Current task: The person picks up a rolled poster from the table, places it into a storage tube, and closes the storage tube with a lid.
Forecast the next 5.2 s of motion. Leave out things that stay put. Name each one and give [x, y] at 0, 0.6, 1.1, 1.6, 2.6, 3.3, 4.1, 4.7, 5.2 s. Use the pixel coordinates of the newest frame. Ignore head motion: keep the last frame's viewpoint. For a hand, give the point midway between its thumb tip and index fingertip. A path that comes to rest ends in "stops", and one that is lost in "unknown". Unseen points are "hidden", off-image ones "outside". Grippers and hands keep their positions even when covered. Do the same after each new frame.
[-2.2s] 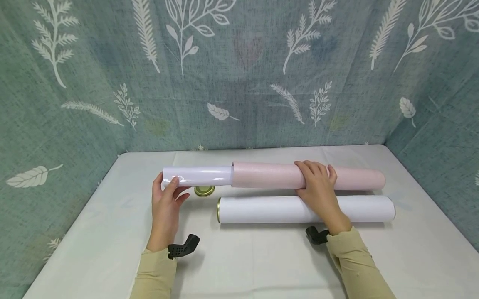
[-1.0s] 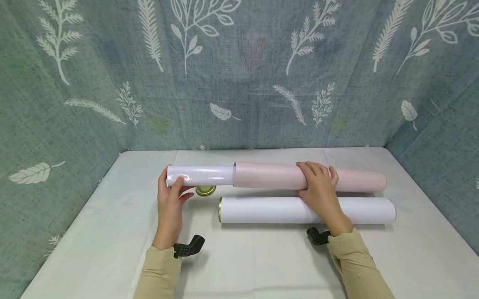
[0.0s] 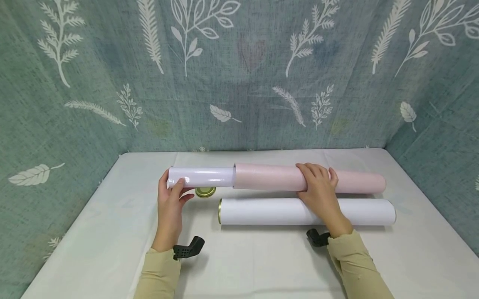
rolled white glossy poster: [201, 177] [204, 177] [205, 177] [206, 177] [208, 178] [209, 177] [212, 178] stops
left hand: [169, 174] [172, 174] [175, 174] [177, 173] [180, 174] [183, 174] [188, 175] stops

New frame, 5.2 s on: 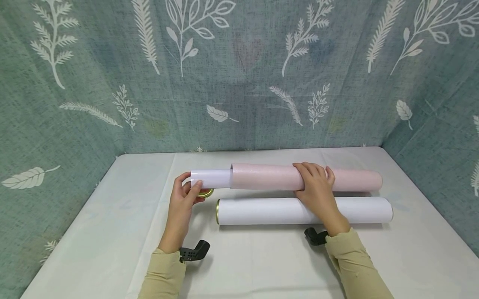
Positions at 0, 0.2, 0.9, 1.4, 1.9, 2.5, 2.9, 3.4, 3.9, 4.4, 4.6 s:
rolled white glossy poster: [211, 179] [212, 179] [213, 179] [215, 179] [216, 178] [217, 179] [218, 179] [221, 180] stops
left hand: [188, 177] [188, 177] [190, 178] [191, 178] [195, 178] [196, 178] [198, 178] [204, 180] [208, 180] [211, 181] [211, 182]

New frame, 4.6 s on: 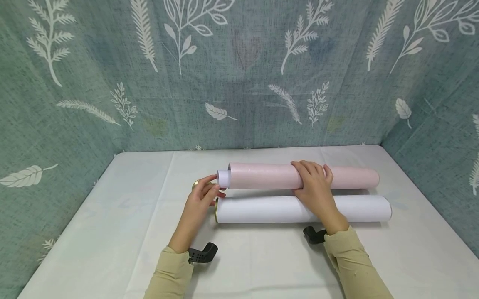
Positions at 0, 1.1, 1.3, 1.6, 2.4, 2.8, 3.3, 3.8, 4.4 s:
gold metal lid: [198, 184] [198, 184] [198, 184] [198, 184] [198, 184] [198, 184] [198, 184] [203, 186] [207, 198]
left hand: [210, 180] [216, 184] [216, 184] [220, 186] [221, 188] [212, 186] [204, 190] [199, 195] [201, 205]

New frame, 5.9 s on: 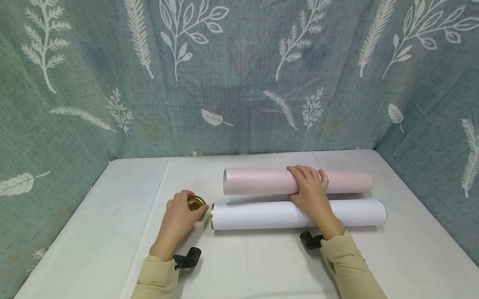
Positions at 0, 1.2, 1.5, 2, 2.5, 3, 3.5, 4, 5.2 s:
gold metal lid: [196, 203] [200, 202] [199, 201] [207, 191] [213, 187] [215, 187] [216, 187] [219, 186] [222, 188]
left hand: [192, 200] [195, 208] [194, 196] [200, 188] [206, 184] [208, 184] [208, 184] [211, 184] [215, 187]

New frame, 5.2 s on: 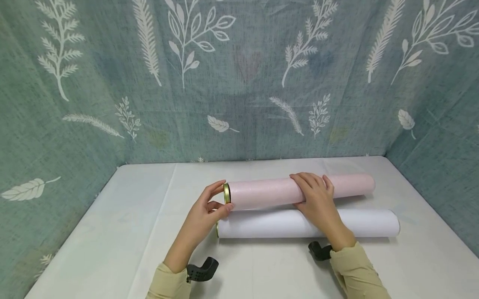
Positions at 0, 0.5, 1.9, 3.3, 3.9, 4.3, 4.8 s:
gold metal lid: [227, 194] [226, 196] [226, 198] [226, 192] [224, 189] [219, 189] [215, 191]
left hand: [220, 193] [218, 190] [219, 191] [222, 199] [220, 201] [214, 199] [211, 198]

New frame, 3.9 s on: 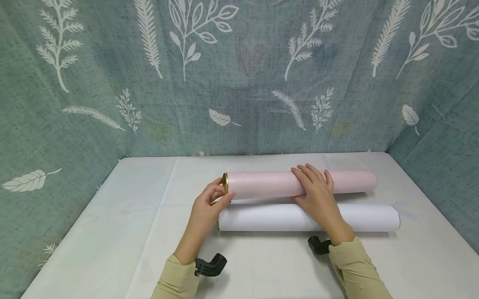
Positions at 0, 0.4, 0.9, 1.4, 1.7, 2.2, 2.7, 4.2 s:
pink storage tube: [300, 184] [295, 183] [294, 185] [290, 188] [289, 189] [288, 192] [290, 191] [295, 185]
gold metal lid: [225, 184] [220, 183] [216, 185] [211, 185] [210, 188] [209, 192] [212, 191] [219, 185]
left hand: [221, 196] [215, 193] [212, 193] [206, 193] [204, 195] [202, 196] [205, 195] [214, 191]

